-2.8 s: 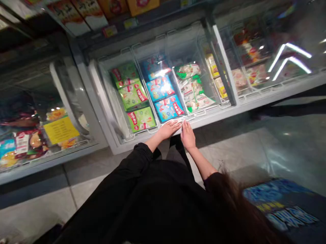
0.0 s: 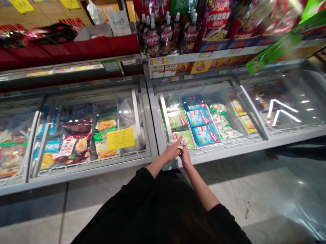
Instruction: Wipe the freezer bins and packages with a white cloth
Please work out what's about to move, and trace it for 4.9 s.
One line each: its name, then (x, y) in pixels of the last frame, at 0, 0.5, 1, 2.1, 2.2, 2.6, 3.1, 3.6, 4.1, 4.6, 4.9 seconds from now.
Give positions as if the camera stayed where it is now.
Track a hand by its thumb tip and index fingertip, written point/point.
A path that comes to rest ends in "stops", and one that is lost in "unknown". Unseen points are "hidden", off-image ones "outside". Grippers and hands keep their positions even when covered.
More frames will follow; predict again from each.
white cloth: (181, 143) (179, 119) (182, 105) (201, 102) (213, 105) (184, 120) (208, 114) (190, 129) (188, 150) (177, 143) (170, 112)
left hand: (178, 149)/(182, 136) (172, 119)/(174, 111) (172, 121)/(172, 110) (169, 122)/(172, 115) (170, 123)/(172, 116) (170, 124)/(172, 116) (172, 128)/(173, 120) (169, 134)/(172, 125) (150, 149)/(156, 140) (156, 147)/(162, 138) (157, 140)/(160, 130)
right hand: (184, 145)/(178, 140) (188, 123)/(187, 117) (181, 111)/(179, 106) (200, 107)/(199, 102) (210, 111)/(211, 106) (183, 126)/(181, 121) (209, 120)/(207, 115) (187, 134)/(186, 128) (181, 153)/(184, 145) (172, 140)/(171, 134) (166, 117)/(165, 110)

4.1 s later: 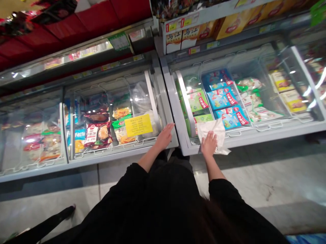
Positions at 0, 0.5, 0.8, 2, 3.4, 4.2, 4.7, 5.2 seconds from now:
white cloth: (212, 135) (199, 128) (190, 93) (193, 127) (145, 78) (152, 108) (153, 135) (130, 135)
left hand: (170, 135)/(176, 125) (177, 132)/(182, 123) (177, 125)/(180, 115) (169, 126)/(172, 117) (135, 126)/(137, 114) (131, 132)/(136, 122) (123, 144)/(129, 134) (120, 149)/(125, 140)
right hand: (205, 138)/(207, 130) (194, 124)/(192, 118) (186, 99)/(184, 92) (194, 140)/(189, 125) (145, 87)/(143, 81) (150, 120)/(146, 110) (146, 145)/(143, 132) (134, 147)/(130, 140)

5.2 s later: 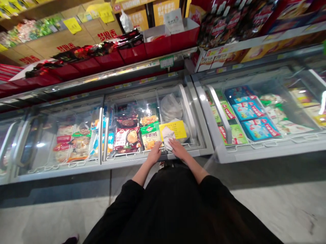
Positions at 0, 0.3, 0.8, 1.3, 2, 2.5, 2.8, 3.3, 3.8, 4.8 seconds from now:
white cloth: (169, 138) (170, 137) (175, 134) (176, 133) (174, 98) (175, 131) (159, 107) (178, 123) (184, 138) (197, 125)
left hand: (159, 150)/(163, 142) (169, 146)/(170, 136) (176, 146)/(182, 136) (177, 137)/(178, 129) (175, 97)/(175, 91) (176, 134)/(182, 129) (161, 111)/(161, 104) (180, 127)/(179, 120) (184, 147)/(184, 138) (185, 136)/(187, 128)
right hand: (174, 149)/(168, 142) (191, 146)/(184, 138) (191, 119)/(189, 112) (189, 114)/(186, 109) (190, 116)/(190, 104) (190, 116)/(187, 107) (190, 116)/(188, 109) (191, 115)/(189, 109) (185, 147)/(182, 139) (198, 127)/(193, 122)

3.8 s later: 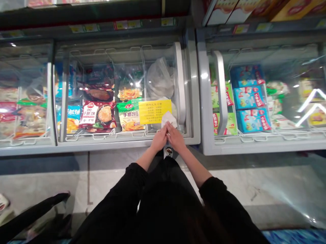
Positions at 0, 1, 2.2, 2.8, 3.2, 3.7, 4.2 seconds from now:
white cloth: (169, 124) (187, 108) (172, 130) (168, 129) (168, 122) (162, 127) (151, 123)
left hand: (166, 134)/(168, 124) (169, 121)/(174, 112) (163, 139)/(171, 127) (141, 133)/(145, 122) (128, 133)/(130, 122) stops
right hand: (167, 135)/(165, 125) (188, 112)/(184, 105) (171, 141)/(165, 132) (158, 134)/(161, 124) (161, 123)/(167, 115) (156, 130)/(163, 122) (143, 127)/(146, 118)

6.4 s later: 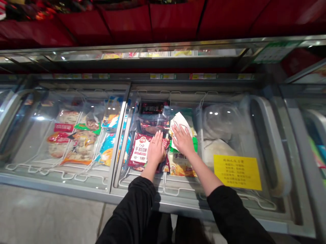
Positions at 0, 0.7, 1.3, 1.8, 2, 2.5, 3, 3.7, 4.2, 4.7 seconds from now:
white cloth: (180, 129) (186, 118) (217, 131) (151, 122) (145, 133) (231, 158) (159, 162) (144, 145) (131, 159) (130, 155)
left hand: (161, 145)/(162, 133) (160, 145)/(160, 132) (134, 151)/(140, 140) (130, 150)/(131, 137) (129, 151)/(129, 137) (130, 151)/(130, 138) (130, 150)/(131, 138) (128, 150)/(132, 139) (119, 151)/(122, 140) (118, 151)/(121, 140)
right hand: (174, 138)/(171, 128) (177, 123)/(180, 113) (207, 133)/(211, 124) (144, 129)/(145, 120) (139, 144)/(138, 134) (219, 156)/(228, 150) (150, 173)/(151, 160) (135, 153)/(139, 141) (121, 169)/(121, 156) (118, 165)/(120, 154)

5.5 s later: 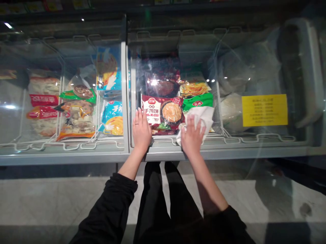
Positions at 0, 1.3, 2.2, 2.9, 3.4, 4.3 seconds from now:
white cloth: (196, 125) (173, 113) (135, 101) (134, 69) (146, 63) (119, 68)
left hand: (147, 124)/(145, 110) (146, 125)/(145, 110) (119, 121)/(116, 103) (118, 121)/(112, 101) (114, 72)/(117, 61) (91, 70)/(94, 58)
right hand: (184, 128)/(188, 116) (162, 124)/(159, 111) (125, 113)/(122, 104) (124, 77)/(125, 68) (139, 70)/(138, 64) (115, 82)/(107, 68)

